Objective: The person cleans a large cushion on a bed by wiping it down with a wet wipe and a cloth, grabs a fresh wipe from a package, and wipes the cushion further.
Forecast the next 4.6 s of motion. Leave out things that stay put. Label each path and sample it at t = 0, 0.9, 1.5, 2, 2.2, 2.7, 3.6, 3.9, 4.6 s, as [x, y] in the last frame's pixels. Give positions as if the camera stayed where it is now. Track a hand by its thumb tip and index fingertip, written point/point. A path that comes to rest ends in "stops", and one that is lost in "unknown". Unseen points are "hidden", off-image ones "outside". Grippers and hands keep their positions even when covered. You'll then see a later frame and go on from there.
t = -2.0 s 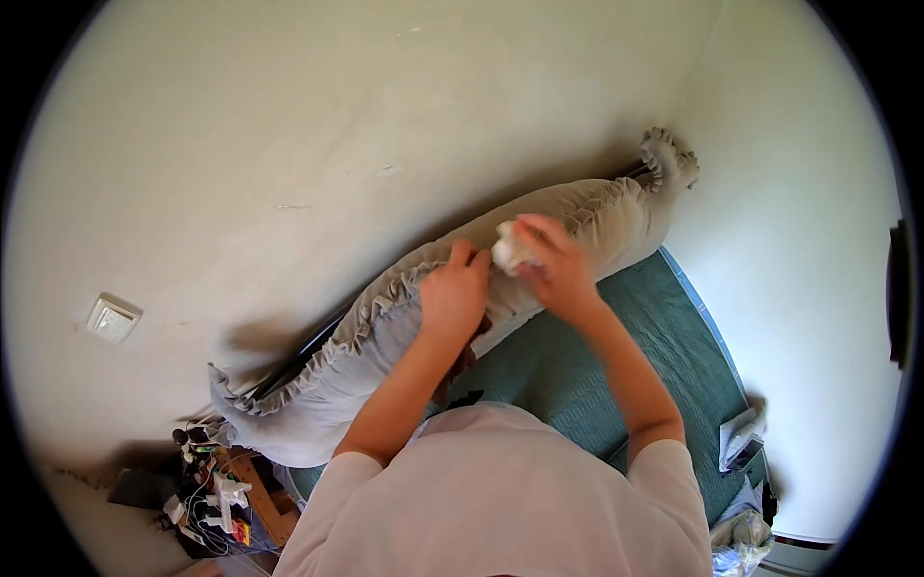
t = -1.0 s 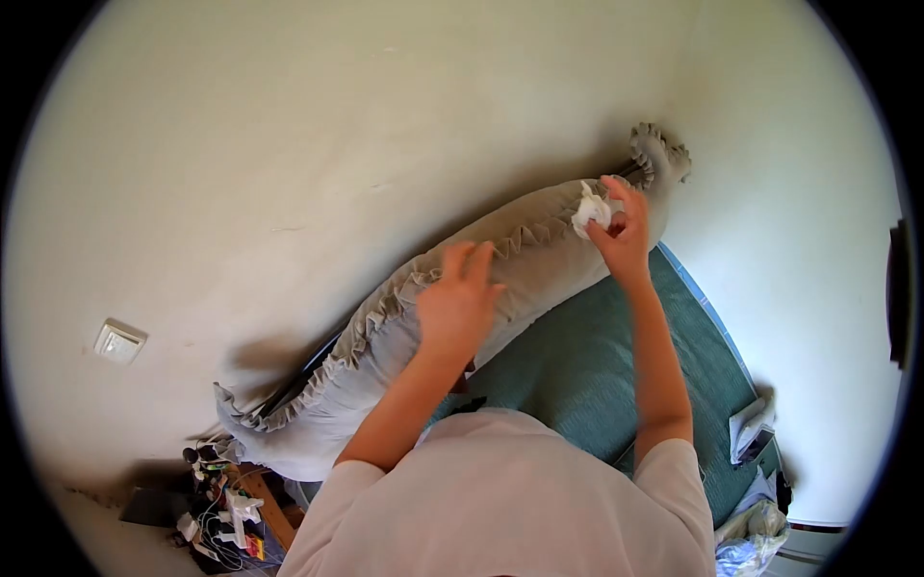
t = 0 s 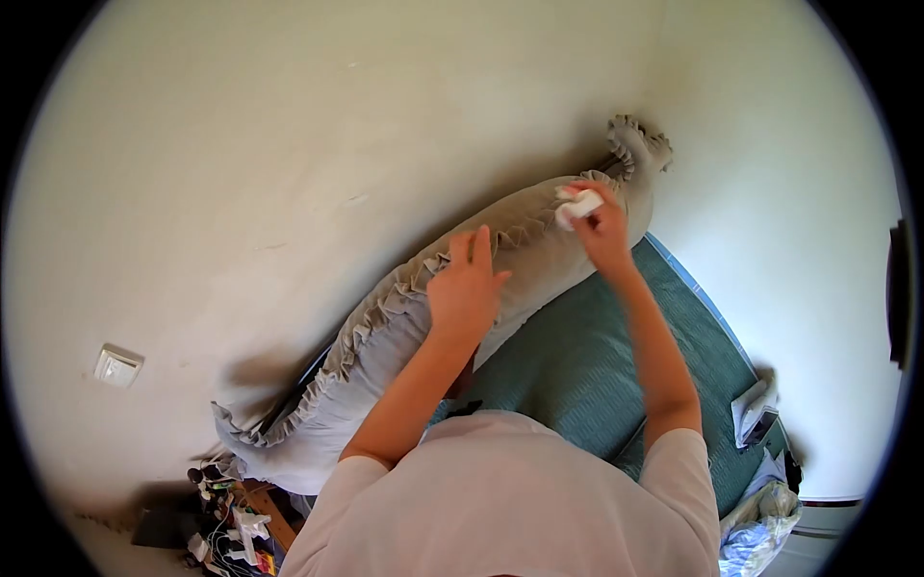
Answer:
crumpled white wet wipe: [577, 206] [560, 212] [619, 213] [523, 229] [509, 238] [622, 230] [537, 229] [562, 221] [484, 227]
left hand: [483, 264]/[479, 249] [470, 250]/[469, 249] [469, 251]/[468, 237] [492, 229]/[491, 227] [489, 230]/[488, 229] [492, 269]/[505, 267] [477, 272]/[486, 274] [480, 292]/[492, 290] [428, 290]/[427, 285]
right hand: [571, 214]/[566, 193] [569, 223]/[554, 205] [601, 216]/[603, 207] [533, 232]/[530, 203] [516, 239]/[506, 225] [610, 231]/[612, 217] [540, 239]/[534, 222] [562, 231]/[557, 211] [494, 234]/[492, 226]

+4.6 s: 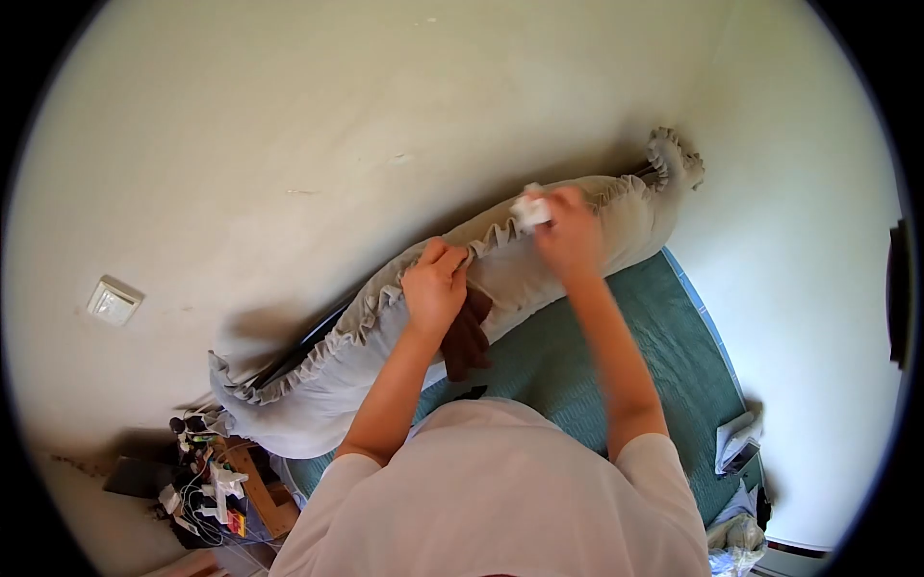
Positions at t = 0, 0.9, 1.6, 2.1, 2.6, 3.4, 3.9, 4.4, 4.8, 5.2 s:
crumpled white wet wipe: [530, 209] [535, 206] [440, 278] [475, 269] [597, 272] [611, 168] [584, 236] [599, 214] [594, 220] [585, 207]
dark brown cloth: [466, 336] [466, 336] [466, 336] [466, 336] [466, 336] [497, 248] [445, 280] [456, 243] [527, 257] [519, 239]
left hand: [463, 262]/[463, 256] [458, 308]/[472, 296] [430, 327]/[433, 322] [420, 315]/[422, 313] [497, 285]/[492, 259] [475, 223]/[463, 199] [539, 243]/[519, 235] [418, 177]/[452, 181] [572, 227]/[565, 212] [552, 172]/[552, 190]
right hand: [538, 217]/[538, 209] [525, 225]/[515, 215] [465, 265]/[451, 255] [496, 262]/[483, 252] [593, 267]/[580, 265] [592, 172]/[599, 168] [583, 236]/[576, 215] [577, 212]/[579, 212] [586, 219]/[580, 216] [572, 199]/[572, 206]

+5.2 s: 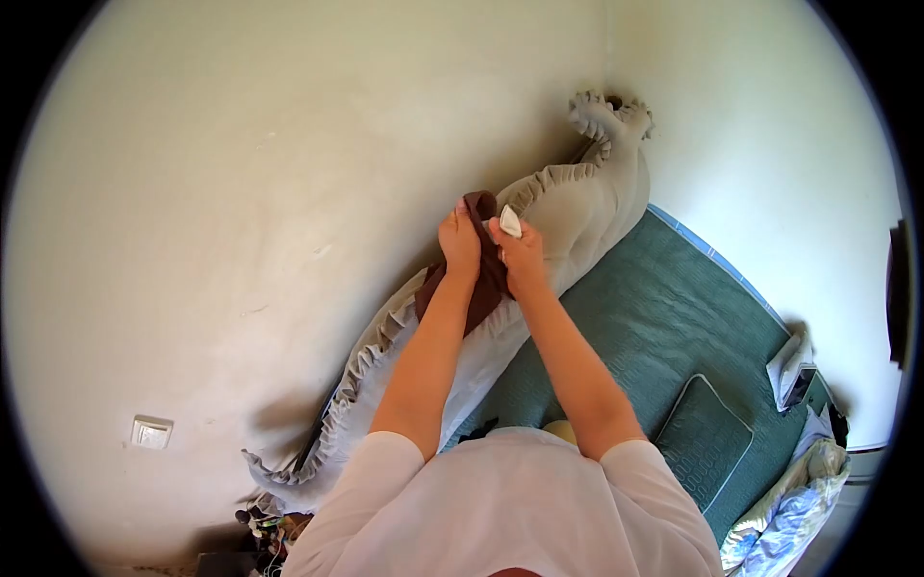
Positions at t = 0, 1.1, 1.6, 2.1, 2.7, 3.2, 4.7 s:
crumpled white wet wipe: [510, 222] [532, 217] [517, 222] [480, 241] [467, 256] [467, 236] [545, 302]
dark brown cloth: [481, 267] [482, 270] [390, 301] [445, 312] [435, 278] [365, 308] [414, 301]
large grey ruffled cushion: [472, 303] [472, 303] [451, 327] [445, 329] [443, 335] [426, 344] [475, 328]
left hand: [467, 201]/[479, 215] [455, 239]/[452, 248] [318, 278]/[341, 273] [452, 284]/[418, 256] [387, 248]/[413, 254] [378, 327]/[367, 318] [409, 296]/[415, 284]
right hand: [492, 221]/[496, 227] [510, 214]/[512, 216] [504, 227]/[509, 213] [470, 257]/[478, 246] [444, 261]/[452, 259] [445, 241]/[456, 234] [514, 304]/[517, 304]

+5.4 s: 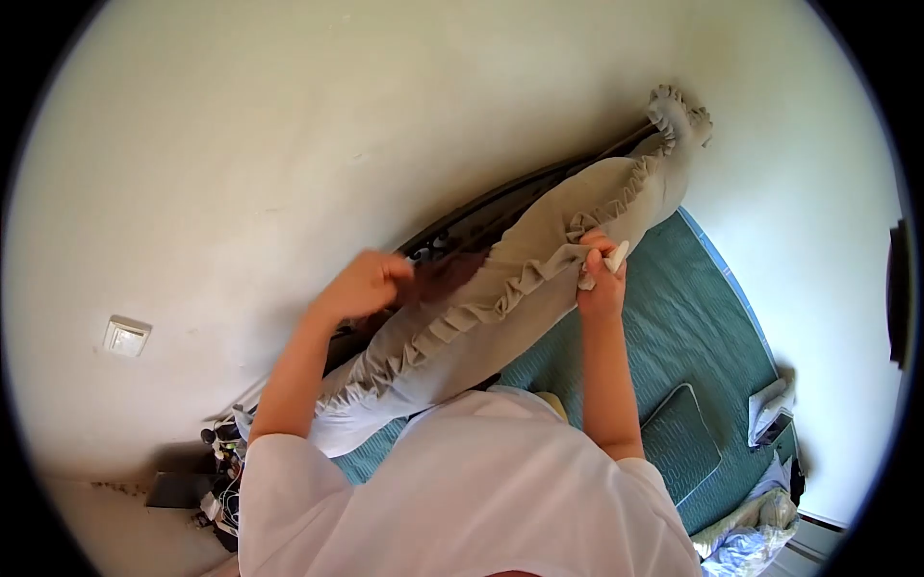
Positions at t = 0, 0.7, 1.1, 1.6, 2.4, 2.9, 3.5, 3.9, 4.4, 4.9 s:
crumpled white wet wipe: [615, 258] [527, 141] [521, 148] [630, 196] [565, 169] [557, 182] [287, 442] [303, 488] [301, 500] [295, 507]
dark brown cloth: [436, 277] [312, 315] [421, 257] [427, 217] [369, 334] [401, 313] [317, 454] [321, 497] [315, 501] [316, 477]
large grey ruffled cushion: [498, 296] [461, 281] [468, 273] [484, 266] [467, 275] [469, 282] [425, 322] stops
left hand: [397, 289]/[423, 278] [296, 318]/[306, 300] [425, 280]/[429, 255] [456, 256]/[463, 221] [388, 345]/[376, 318] [361, 327]/[362, 304] [311, 461]/[291, 440] [301, 494]/[305, 478] [294, 507]/[301, 498] [284, 514]/[291, 511]
right hand: [586, 254]/[584, 255] [501, 141]/[505, 144] [502, 144]/[505, 145] [600, 177]/[589, 173] [541, 168]/[542, 169] [547, 172]/[553, 172] [291, 438]/[277, 434] [308, 489]/[276, 469] [317, 496]/[307, 490] [320, 473]/[310, 470]

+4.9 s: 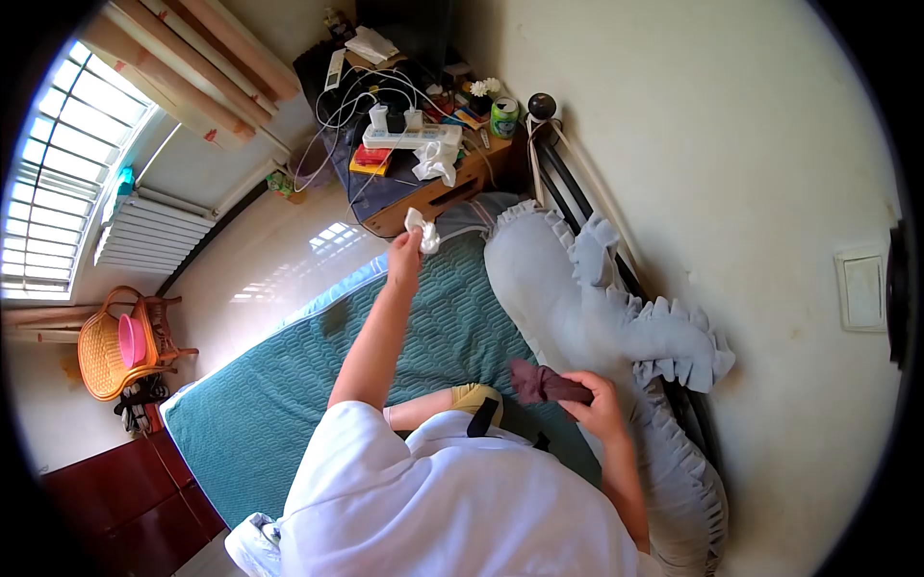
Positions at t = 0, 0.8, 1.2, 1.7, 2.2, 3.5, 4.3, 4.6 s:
crumpled white wet wipe: [423, 231] [415, 169] [384, 130] stops
dark brown cloth: [547, 385] [574, 394] [623, 469] outside [710, 536] outside outside [692, 566]
large grey ruffled cushion: [635, 397] [635, 397] [635, 397] [650, 464] [661, 494] outside [670, 557] [668, 568]
left hand: [419, 226]/[424, 237] [430, 187]/[429, 188] [555, 386]/[546, 382] [714, 538]/[728, 537] [707, 529]/[707, 527] outside [697, 567]/[698, 563] outside/[690, 576]
right hand: [559, 401]/[560, 380] [582, 415]/[590, 397] [642, 496]/[643, 470] outside [697, 540]/[712, 542] outside [701, 572]/outside [709, 554]/[709, 555]

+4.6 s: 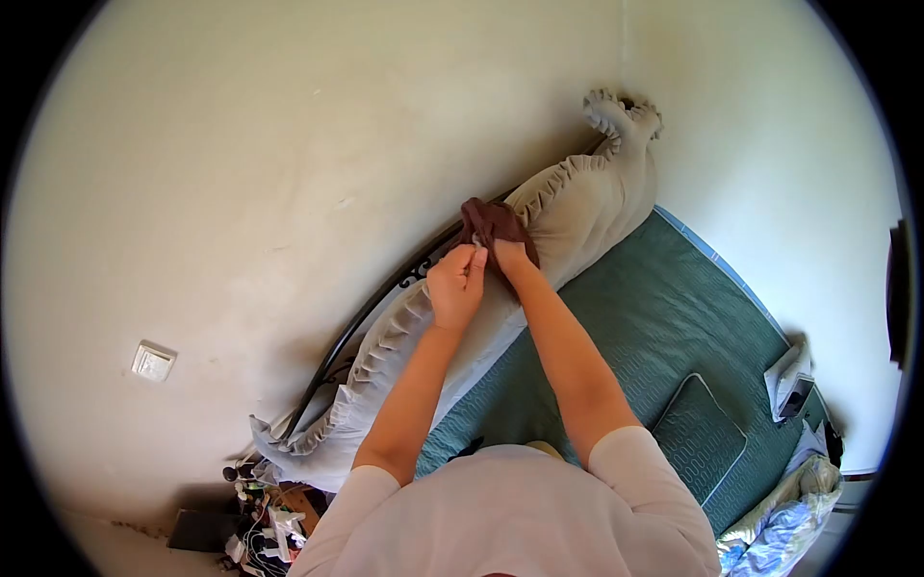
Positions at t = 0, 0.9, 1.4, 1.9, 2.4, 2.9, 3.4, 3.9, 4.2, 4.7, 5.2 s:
dark brown cloth: [498, 231] [531, 193] [489, 255] [506, 251] [369, 292] [532, 208] [409, 285] [320, 383] [265, 511] [598, 179] [455, 279]
large grey ruffled cushion: [474, 303] [448, 312] [432, 349] [428, 354] [399, 379] [413, 391] [400, 406] [376, 417] [381, 420] [404, 400] [418, 402]
left hand: [477, 248]/[473, 257] [462, 311]/[446, 287] [439, 363]/[443, 348] [438, 374]/[435, 376] [397, 401]/[391, 383] [418, 427]/[417, 409] [357, 447]/[349, 432] [361, 451]/[357, 442] [365, 456]/[360, 444] [359, 447]/[351, 427] [389, 442]/[382, 420]
right hand: [466, 223]/[470, 219] [549, 157]/[532, 169] [503, 248]/[501, 245] [525, 260]/[522, 257] [389, 321]/[376, 312] [511, 177]/[509, 169] [387, 277]/[390, 272] [303, 408]/[305, 403] [264, 487]/[266, 486] [548, 166]/[558, 163] [432, 286]/[435, 282]

